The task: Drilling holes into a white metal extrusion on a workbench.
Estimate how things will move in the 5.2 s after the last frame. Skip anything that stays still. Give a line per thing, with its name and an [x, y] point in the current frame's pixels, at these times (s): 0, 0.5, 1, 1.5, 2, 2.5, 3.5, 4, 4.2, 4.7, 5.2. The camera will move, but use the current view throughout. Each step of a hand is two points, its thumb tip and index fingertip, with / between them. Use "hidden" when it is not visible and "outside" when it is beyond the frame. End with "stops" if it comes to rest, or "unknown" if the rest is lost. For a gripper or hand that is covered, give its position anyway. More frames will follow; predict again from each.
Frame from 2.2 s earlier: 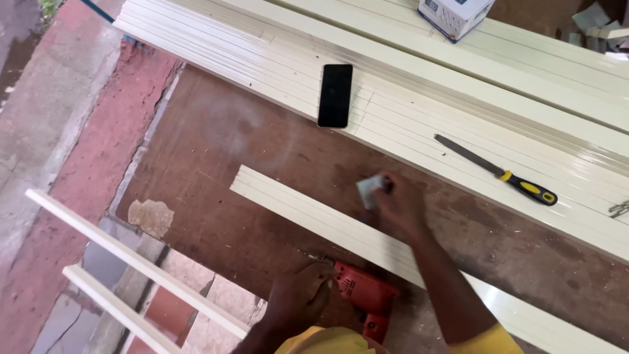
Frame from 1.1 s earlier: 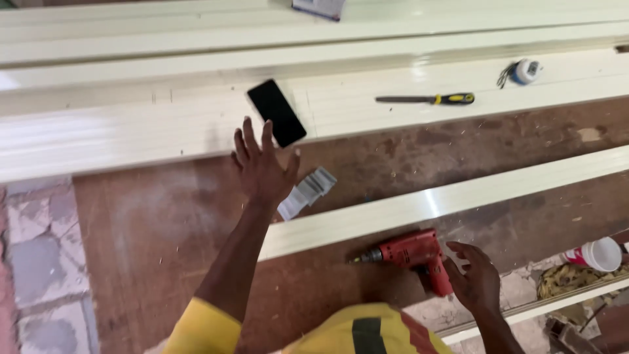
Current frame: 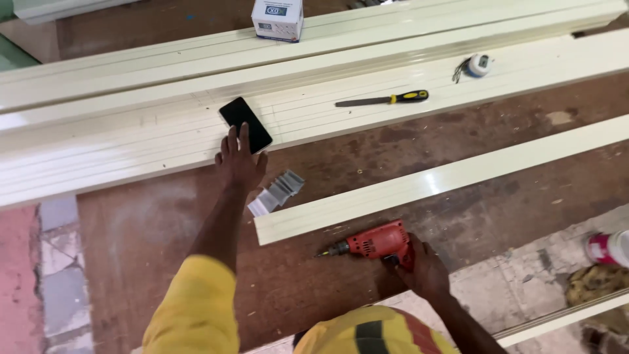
clear plastic bag of screws: outside outside outside outside outside outside [337, 137] stops
left hand: [267, 152]/[245, 122] [216, 142]/[212, 139] [244, 181]/[240, 171] [340, 80]/[340, 68] unknown
right hand: [401, 268]/[414, 232] [398, 271]/[414, 240] [397, 271]/[414, 240] [452, 248]/[453, 237] [515, 1]/outside outside [357, 188]/[360, 175] [410, 249]/[414, 235] [407, 249]/[417, 230] [416, 249]/[428, 238] [419, 251]/[427, 242]

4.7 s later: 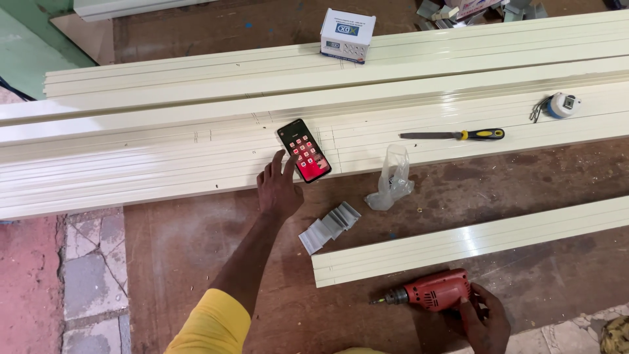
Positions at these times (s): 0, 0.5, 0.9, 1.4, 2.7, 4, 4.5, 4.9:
red electric drill: [438, 291] [438, 291] [438, 291] [438, 291] [438, 298] outside outside outside
long white metal extrusion: [472, 241] [472, 241] [472, 241] [472, 241] [472, 241] [472, 241] [472, 241] [531, 271]
grey metal angle bracket: hidden hidden hidden hidden hidden [302, 232] [365, 258] hidden
left hand: [293, 187]/[295, 155] [305, 193]/[317, 161] [304, 191]/[314, 159] [303, 190]/[313, 156] [298, 199]/[303, 169] [328, 255]/[311, 239] [358, 278]/[364, 253] [394, 305]/[409, 303]
right hand: [464, 300]/[476, 286] [466, 302]/[473, 290] [467, 301]/[473, 291] [466, 300]/[472, 291] [462, 310]/[472, 290] outside/[525, 342] outside/[522, 350] outside/[528, 353]

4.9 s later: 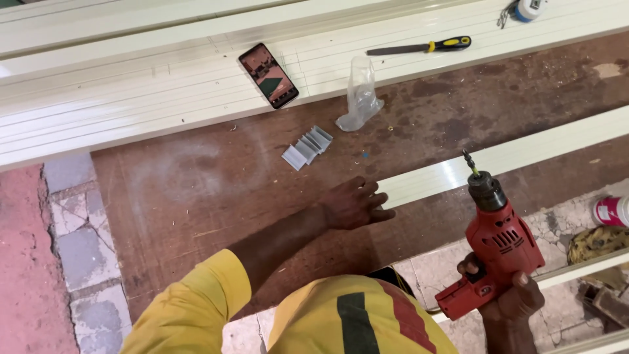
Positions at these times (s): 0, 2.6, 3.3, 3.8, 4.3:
red electric drill: [501, 244] hidden hidden [534, 201] [467, 223]
handful of small screws: hidden hidden hidden [308, 195] [327, 212]
left hand: [374, 213]/[389, 210] [255, 97]/[247, 99] [258, 102]/[255, 111] [305, 179]/[305, 176] [322, 192]/[327, 190]

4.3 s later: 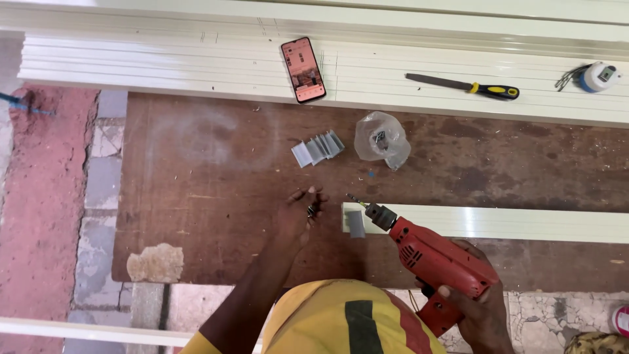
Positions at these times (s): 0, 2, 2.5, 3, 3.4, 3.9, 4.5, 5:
red electric drill: [437, 262] hidden hidden hidden [432, 276] [424, 279] [416, 293] [419, 295]
handful of small screws: [312, 209] hidden hidden hidden [318, 188] [324, 208] [311, 195] [314, 195]
left hand: [313, 189]/[318, 190] [282, 85]/[290, 70] [280, 89]/[291, 75] [280, 88]/[284, 64] [321, 168]/[327, 160] [328, 188]/[332, 178] [325, 191]/[319, 186] [328, 193]/[323, 185]

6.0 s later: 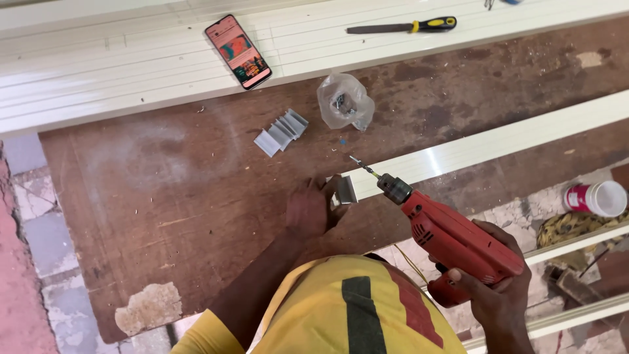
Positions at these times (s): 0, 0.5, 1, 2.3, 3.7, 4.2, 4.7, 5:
red electric drill: [456, 239] [451, 234] [456, 233] [453, 234] [394, 205] [378, 201] [362, 203] [358, 202]
grey metal angle bracket: [345, 191] [340, 191] [339, 194] [338, 195] [333, 194] [329, 192] stops
small silver screw: [354, 159] [345, 161] [345, 159] [343, 160] [346, 191] [339, 189] [334, 188] [333, 189]
right hand: [453, 271]/[478, 225] [455, 266]/[474, 223] [460, 263]/[476, 221] [457, 263]/[473, 220] [402, 233]/[402, 183] [386, 226]/[381, 177] [369, 228]/[360, 182] [368, 228]/[354, 182]

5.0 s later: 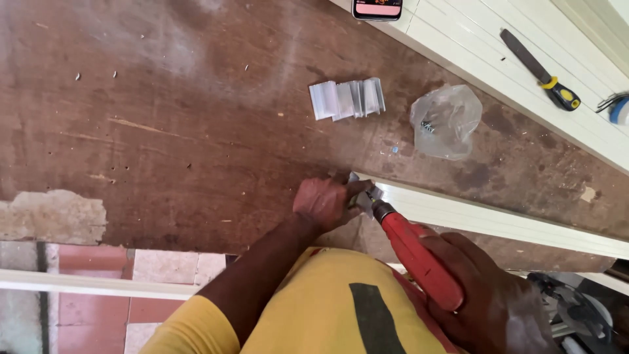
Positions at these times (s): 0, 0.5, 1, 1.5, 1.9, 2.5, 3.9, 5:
red electric drill: [420, 256] [417, 249] [478, 279] [465, 330] [443, 345] outside [444, 310] [431, 284]
grey metal angle bracket: [367, 198] [366, 201] [378, 215] [410, 219] [410, 219] [410, 219] [376, 203] [372, 200]
handful of small screws: hidden hidden hidden hidden [355, 228] [375, 241] hidden hidden
left hand: [362, 210]/[369, 183] [360, 214]/[367, 187] [360, 218]/[367, 186] [358, 184]/[360, 169] [373, 203]/[381, 197] [394, 215]/[400, 200] [367, 218]/[375, 181] [364, 216]/[372, 184]
right hand: [415, 289]/[430, 232] [416, 287]/[424, 225] [476, 320]/[504, 260] outside/[489, 323] outside/[466, 334] outside/[474, 341] [437, 346]/[465, 294] [433, 321]/[449, 260]

